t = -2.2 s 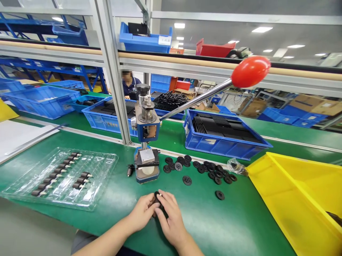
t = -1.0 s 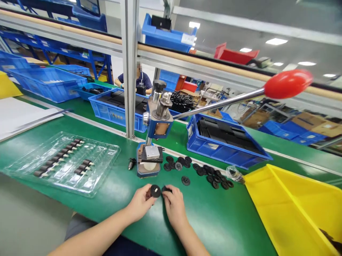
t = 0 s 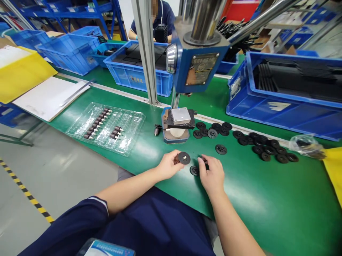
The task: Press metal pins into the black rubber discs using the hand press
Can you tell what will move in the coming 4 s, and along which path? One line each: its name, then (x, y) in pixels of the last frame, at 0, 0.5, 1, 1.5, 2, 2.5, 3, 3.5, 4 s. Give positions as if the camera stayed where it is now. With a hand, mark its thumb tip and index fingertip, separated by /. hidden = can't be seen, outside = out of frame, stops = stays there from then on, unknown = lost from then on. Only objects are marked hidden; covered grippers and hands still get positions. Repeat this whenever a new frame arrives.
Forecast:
black disc on metal pin: (183, 158) (184, 159) (183, 161) (182, 164) (182, 165) (181, 165) (180, 165) (181, 164) (185, 164)
black rubber disc: (194, 171) (195, 170) (195, 169) (187, 166) (187, 167) (187, 166) (185, 166) (184, 165) (189, 165)
right hand: (199, 161)/(200, 157) (193, 174)/(197, 165) (192, 171)/(197, 164) (185, 172)/(190, 161) (184, 172)/(190, 161) (183, 171)/(189, 161) (182, 170)/(187, 162) (182, 170)/(188, 162) (187, 170)/(192, 160)

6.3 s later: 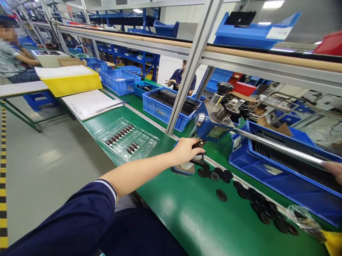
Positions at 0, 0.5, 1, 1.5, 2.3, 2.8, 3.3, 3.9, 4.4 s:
press lever with red knob: hidden hidden hidden (255, 171) (252, 171) (246, 170) (241, 171) (240, 170) (236, 170)
left hand: (205, 150)/(205, 145) (205, 150)/(205, 146) (205, 151)/(204, 147) (204, 151)/(203, 149) (204, 152)/(202, 149) (205, 152)/(201, 149) stops

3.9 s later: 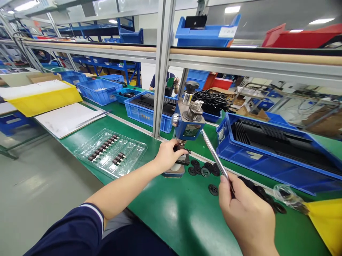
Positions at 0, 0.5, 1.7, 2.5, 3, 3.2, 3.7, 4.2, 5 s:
black disc on metal pin: (178, 148) (178, 149) (176, 174) (181, 195) stops
black rubber disc: (181, 146) (181, 148) hidden (184, 195) stops
press lever with red knob: (219, 164) (217, 164) (219, 115) stops
left hand: (187, 151)/(182, 148) (187, 152)/(181, 149) (182, 177)/(182, 170) (178, 199)/(183, 194) (179, 198)/(183, 193) (181, 198)/(183, 193) (180, 195)/(182, 191) (178, 194)/(184, 193) (177, 195)/(181, 194)
right hand: (224, 179)/(226, 174) (224, 182)/(222, 179) (265, 210)/(329, 204) (177, 198)/(184, 188) (178, 198)/(184, 188) (177, 200)/(184, 188) (184, 201)/(186, 188) (187, 199)/(186, 191) (184, 199)/(183, 191)

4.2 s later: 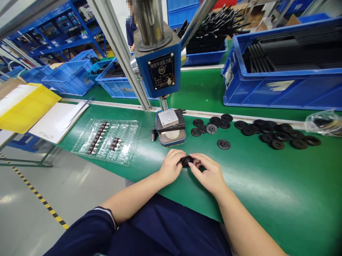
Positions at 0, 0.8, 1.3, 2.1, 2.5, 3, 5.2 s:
black disc on metal pin: (185, 161) (185, 162) (184, 160) (184, 160) (185, 162) (184, 160) (177, 181)
black rubber disc: (188, 161) (188, 162) (187, 161) (186, 161) (188, 162) (187, 159) (180, 182)
left hand: (182, 161)/(189, 158) (183, 162)/(185, 160) (183, 161)/(185, 159) (184, 161)/(184, 158) (184, 162)/(186, 160) (185, 161)/(187, 157) (181, 185)/(181, 176)

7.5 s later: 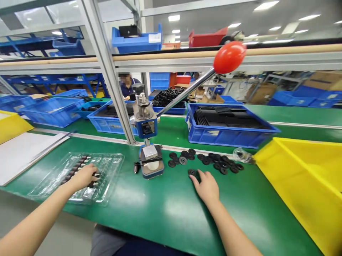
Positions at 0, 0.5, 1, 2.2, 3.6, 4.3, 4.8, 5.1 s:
dark roller with metal pin: (96, 174) (99, 172) (103, 170) (153, 188) (154, 193) (152, 190) stops
black rubber disc: (192, 173) (186, 176) (181, 175) (161, 186) (161, 190) (159, 189) stops
black rubber disc: hidden hidden hidden hidden (205, 173) (188, 187) (176, 180) (173, 179)
right hand: (193, 175)/(198, 170) (186, 179)/(187, 174) (181, 177)/(180, 178) (165, 195)/(161, 183) (206, 177)/(210, 169) (189, 190)/(188, 184) (173, 185)/(174, 177) (171, 185)/(173, 176)

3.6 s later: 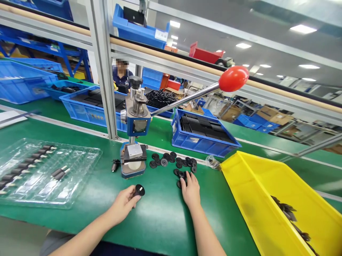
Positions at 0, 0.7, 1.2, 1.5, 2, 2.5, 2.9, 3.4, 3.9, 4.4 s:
black rubber disc: (182, 175) (165, 187) (155, 180) (153, 179) (152, 180) (153, 180) (150, 180) (139, 192) stops
left hand: (141, 195)/(141, 195) (139, 194)/(140, 193) (139, 195)/(139, 196) (140, 196)/(138, 195) (139, 193)/(138, 194) (139, 194)/(138, 190) (140, 194)/(139, 192) (139, 194)/(142, 188) stops
right hand: (182, 179)/(186, 172) (166, 190)/(167, 185) (152, 185)/(154, 177) (150, 184)/(153, 176) (148, 182)/(153, 176) (149, 181)/(154, 176) (148, 182)/(152, 175) (138, 197)/(140, 186) stops

